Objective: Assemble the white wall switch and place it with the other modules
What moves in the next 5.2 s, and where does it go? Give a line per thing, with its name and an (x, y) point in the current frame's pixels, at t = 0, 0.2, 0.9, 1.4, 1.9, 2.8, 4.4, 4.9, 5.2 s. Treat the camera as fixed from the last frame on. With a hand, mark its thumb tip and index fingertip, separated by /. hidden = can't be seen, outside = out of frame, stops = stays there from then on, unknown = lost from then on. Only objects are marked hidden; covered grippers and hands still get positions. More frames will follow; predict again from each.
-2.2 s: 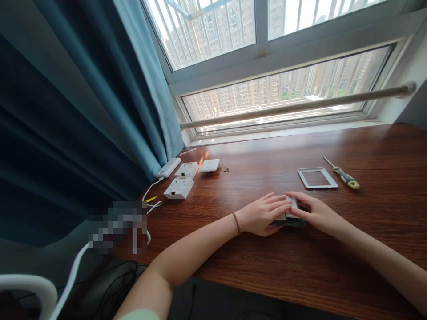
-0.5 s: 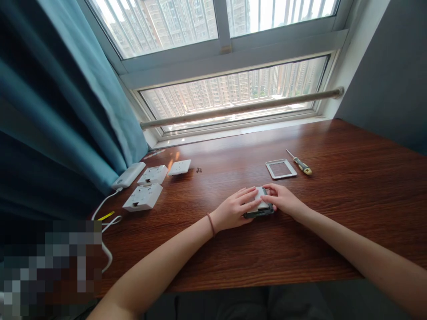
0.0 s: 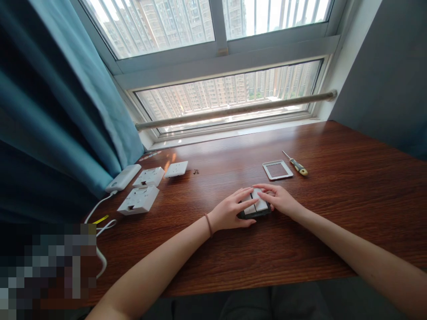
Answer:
white square switch frame: (278, 170) (278, 170) (278, 170) (278, 170) (278, 170) (275, 170) (254, 193) (254, 196) (254, 196)
left hand: (253, 224)/(260, 201) (253, 223)/(258, 199) (254, 221)/(257, 199) (254, 221)/(257, 201) (254, 221)/(257, 200) (249, 204)/(248, 185) unknown
right hand: (258, 194)/(252, 188) (258, 195)/(253, 189) (258, 194)/(255, 188) (256, 203)/(255, 187) (257, 204)/(253, 187) (275, 176)/(270, 180) (262, 187)/(258, 181) (264, 191)/(259, 184) (264, 191)/(260, 185)

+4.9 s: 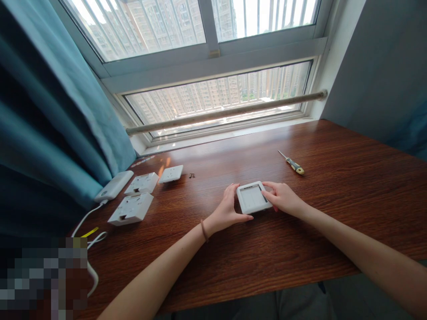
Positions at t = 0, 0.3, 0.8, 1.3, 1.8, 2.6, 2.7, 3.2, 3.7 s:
white rocker wall switch: (253, 199) (253, 199) (254, 199) (253, 199) (253, 198) (249, 192) (248, 192) (209, 190) (169, 197)
white square switch frame: (253, 197) (253, 198) (254, 199) (253, 199) (253, 198) (249, 192) (249, 192) (210, 190) (169, 197)
left hand: (252, 220)/(243, 186) (252, 222)/(243, 186) (252, 222)/(243, 186) (252, 219)/(241, 187) (250, 216)/(240, 186) (238, 194)/(236, 185) (238, 194)/(236, 185) (199, 196)/(201, 189) (161, 201)/(160, 195)
right hand: (262, 192)/(257, 185) (262, 193)/(258, 186) (262, 194)/(257, 187) (261, 195)/(259, 195) (259, 195)/(263, 195) (258, 192)/(260, 189) (257, 192)/(260, 189) (258, 191)/(259, 190) (256, 194)/(257, 194)

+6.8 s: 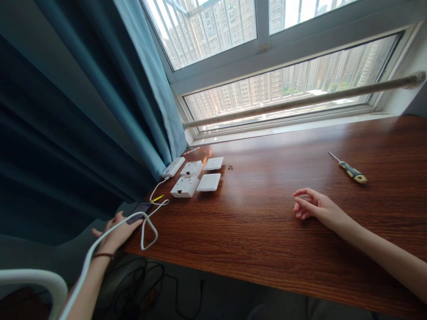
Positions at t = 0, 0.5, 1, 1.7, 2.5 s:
gray and yellow screwdriver: (349, 169) (349, 169) (348, 168) (292, 182) (238, 177)
right hand: (295, 199)/(295, 197) (295, 199)/(295, 197) (342, 173)/(351, 167) (298, 192)/(300, 190) (294, 200)/(286, 198)

